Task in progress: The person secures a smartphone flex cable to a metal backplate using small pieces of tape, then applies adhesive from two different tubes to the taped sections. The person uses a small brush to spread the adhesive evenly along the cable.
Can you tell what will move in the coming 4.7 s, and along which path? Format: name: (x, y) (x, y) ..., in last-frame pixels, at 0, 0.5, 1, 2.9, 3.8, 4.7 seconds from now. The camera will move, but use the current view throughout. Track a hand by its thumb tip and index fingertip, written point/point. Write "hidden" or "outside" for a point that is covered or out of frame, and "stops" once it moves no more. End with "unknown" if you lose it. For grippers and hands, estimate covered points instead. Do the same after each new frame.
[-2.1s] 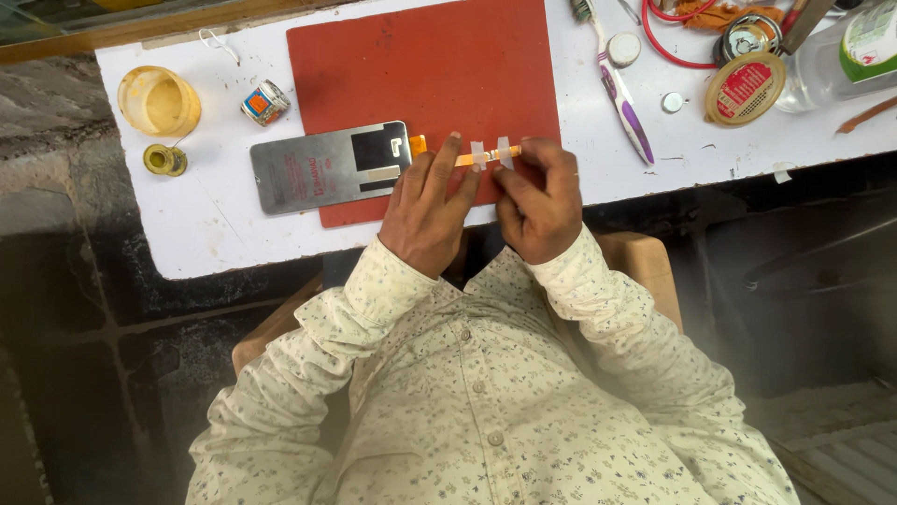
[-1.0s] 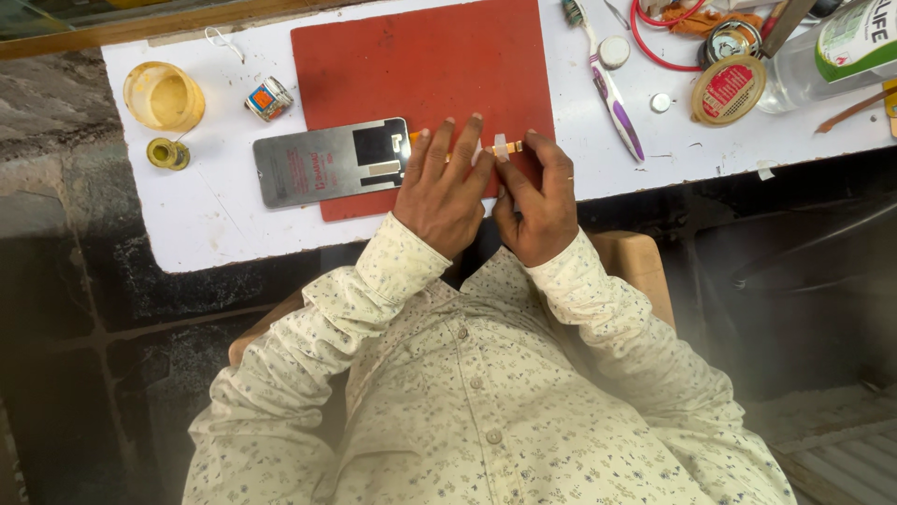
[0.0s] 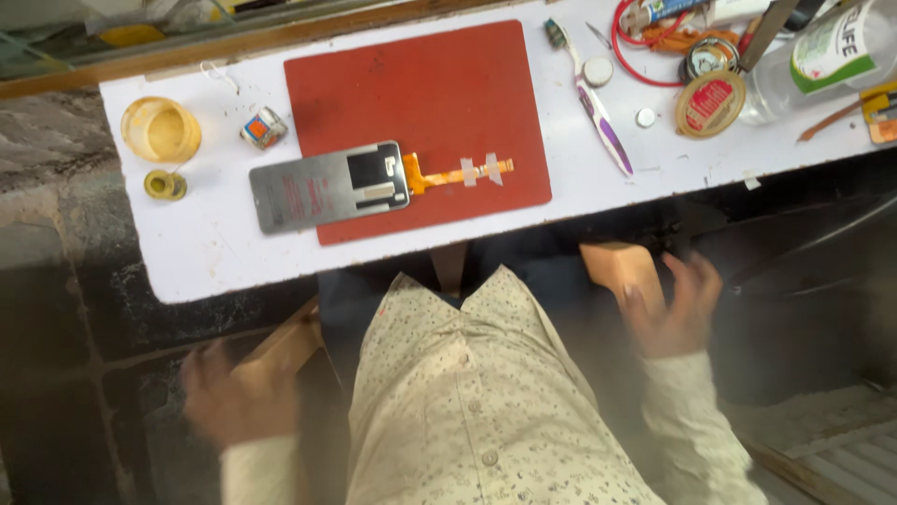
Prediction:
blue-labelled syringe tube: (659, 10) (659, 10) (659, 10) hidden (462, 283) (415, 245)
tan plastic armchair: (626, 269) (631, 272) (644, 257) (634, 258) stops
left hand: (279, 358)/(272, 354) (277, 346)/(260, 354) (287, 355)/(256, 363) (470, 298)/(469, 278) (448, 307)/(437, 279) (380, 254)/(395, 250)
right hand: (624, 286)/(668, 255) (609, 308)/(655, 284) (619, 293)/(658, 278) unknown

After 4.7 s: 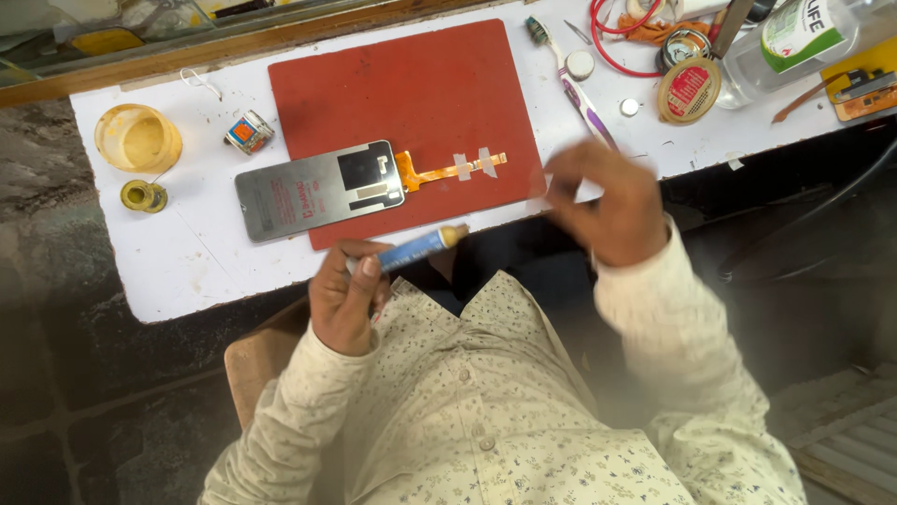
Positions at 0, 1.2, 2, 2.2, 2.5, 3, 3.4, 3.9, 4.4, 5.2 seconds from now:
blue-labelled syringe tube: (409, 251) (416, 240) (415, 249) (416, 250) (415, 251) (416, 253) (418, 252) (423, 258) (441, 291) (466, 324)
thin metal blade: (577, 32) hidden (475, 231) (476, 231) (477, 231) (478, 232) (477, 232) (489, 249) (498, 207) (488, 178)
left hand: (375, 261)/(390, 257) (381, 256)/(390, 242) (363, 248)/(385, 249) (364, 248)/(386, 251) (365, 249)/(387, 251) (365, 249)/(387, 251) (368, 250)/(388, 251) (379, 266)/(388, 252) (401, 290)/(410, 276) (431, 309)/(438, 298)
right hand: (541, 201)/(544, 177) outside/(602, 16) (491, 226)/(486, 215) (489, 229)/(484, 217) (489, 229)/(487, 219) (495, 232)/(490, 222) (492, 232)/(487, 223) (509, 247)/(497, 240) (510, 217)/(508, 203) (502, 189)/(501, 178)

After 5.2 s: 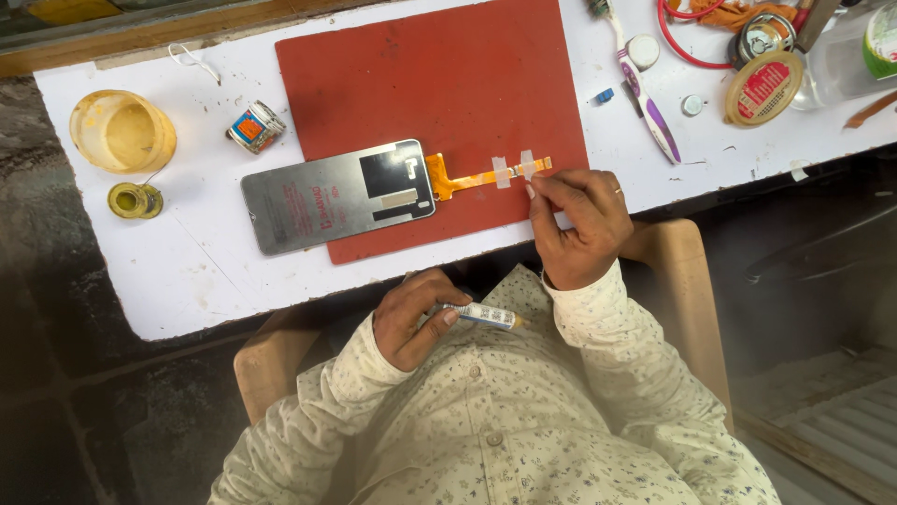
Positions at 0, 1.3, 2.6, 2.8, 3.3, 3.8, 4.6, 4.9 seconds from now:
blue-labelled syringe tube: (479, 314) (480, 315) (439, 267) (440, 268) (440, 264) stops
thin metal blade: (524, 175) (524, 174) (521, 252) (521, 250) (520, 246) (516, 248) (511, 249) (532, 228)
left hand: (452, 312)/(460, 300) (451, 312)/(460, 301) (389, 274)/(410, 265) stops
right hand: (537, 187)/(538, 176) (541, 194)/(538, 184) (541, 259)/(541, 248) (541, 259)/(541, 248) (539, 258)/(542, 242) (534, 261)/(539, 243) (526, 265)/(532, 249) (542, 240)/(552, 225)

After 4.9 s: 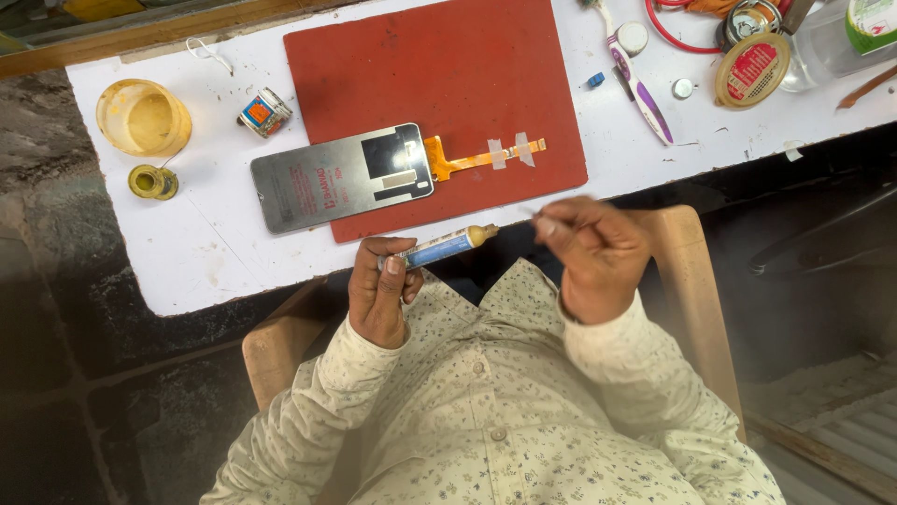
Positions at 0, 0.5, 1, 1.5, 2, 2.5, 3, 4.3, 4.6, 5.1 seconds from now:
blue-labelled syringe tube: (437, 248) (439, 253) (441, 253) (440, 254) (440, 254) (439, 253) (439, 253) (439, 252) (439, 248) (435, 140)
thin metal blade: (530, 213) (529, 163) (524, 162) (525, 164) (520, 164) (522, 166) (527, 160) (530, 163) (545, 166) (620, 155)
left hand: (391, 259)/(410, 250) (393, 264)/(411, 254) (393, 264)/(412, 254) (394, 264)/(412, 254) (394, 264)/(413, 254) (393, 263)/(412, 253) (394, 263)/(413, 253) (393, 263)/(412, 253) (393, 260)/(409, 249) (387, 158)/(388, 146)
right hand: (540, 225)/(549, 210) (540, 166)/(540, 158) (540, 173)/(537, 164) (542, 172)/(536, 161) (537, 176)/(529, 166) (543, 177)/(532, 166) (546, 172)/(540, 162) (547, 172)/(540, 163) (558, 177)/(562, 166) (623, 168)/(639, 147)

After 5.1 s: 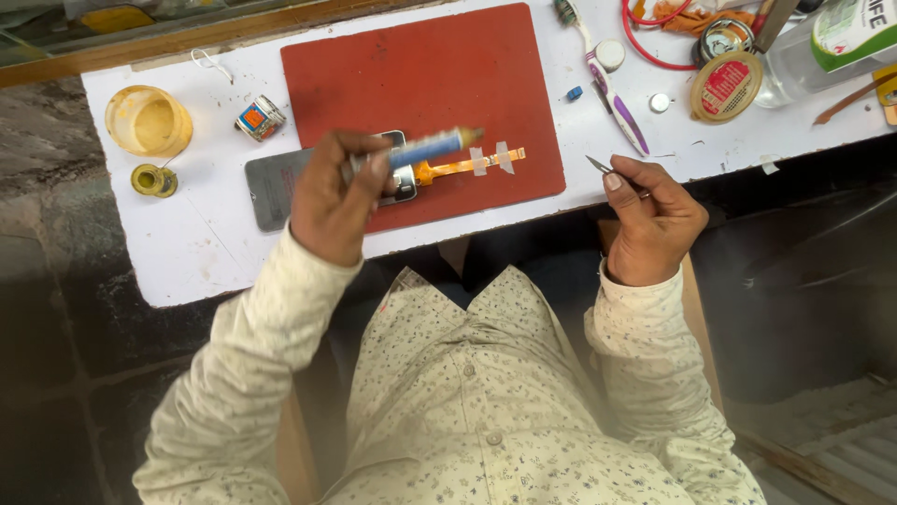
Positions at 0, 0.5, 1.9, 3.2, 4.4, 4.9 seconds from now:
blue-labelled syringe tube: (422, 149) (450, 45) (470, 189) (486, 212) (629, 20) (640, 24)
small blue cap: (573, 94) (573, 94) (543, 165) (549, 190) hidden hidden
thin metal blade: (600, 166) (622, 148) (591, 118) stops
small jar with orange and blue label: (259, 118) (259, 118) (259, 118) (259, 118) (258, 112) (295, 132)
left hand: (376, 164)/(378, 154) (427, 15)/(415, 28) (407, 189)/(421, 182) (438, 228)/(432, 208) (268, 116)/(231, 90) (299, 158)/(272, 126)
right hand: (603, 178)/(619, 158) (629, 162)/(639, 146) (544, 177)/(560, 156) (551, 193)/(550, 180) (691, 15)/outside (585, 150)/(596, 113)

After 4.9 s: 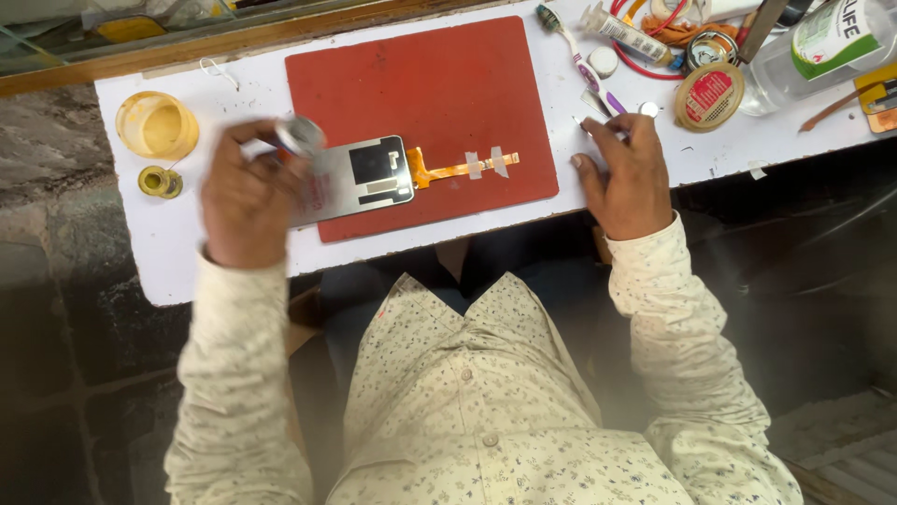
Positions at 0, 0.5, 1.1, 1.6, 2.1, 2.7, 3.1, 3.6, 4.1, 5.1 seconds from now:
thin metal blade: (583, 125) (580, 192) (521, 218) (489, 219) (505, 211) (494, 211) (495, 212) (505, 228) (521, 195) (498, 171)
small jar with orange and blue label: (299, 137) (459, 220) (466, 219) (468, 220) (468, 217) (470, 221) (471, 221) (475, 225) (475, 268) (455, 337)
left hand: (301, 163)/(276, 133) (428, 205)/(475, 201) (447, 196)/(470, 223) (454, 198)/(473, 222) (448, 197)/(477, 209) (453, 198)/(474, 223) (457, 200)/(480, 217) (464, 218)/(482, 209) (461, 257)/(474, 252) (482, 317)/(469, 345)
right hand: (578, 158)/(589, 122) (589, 214)/(592, 190) (521, 228)/(527, 220) (514, 232)/(504, 222) (525, 222)/(523, 206) (517, 225)/(506, 212) (518, 226)/(506, 218) (527, 233)/(519, 222) (536, 208)/(539, 197) (520, 190)/(515, 180)

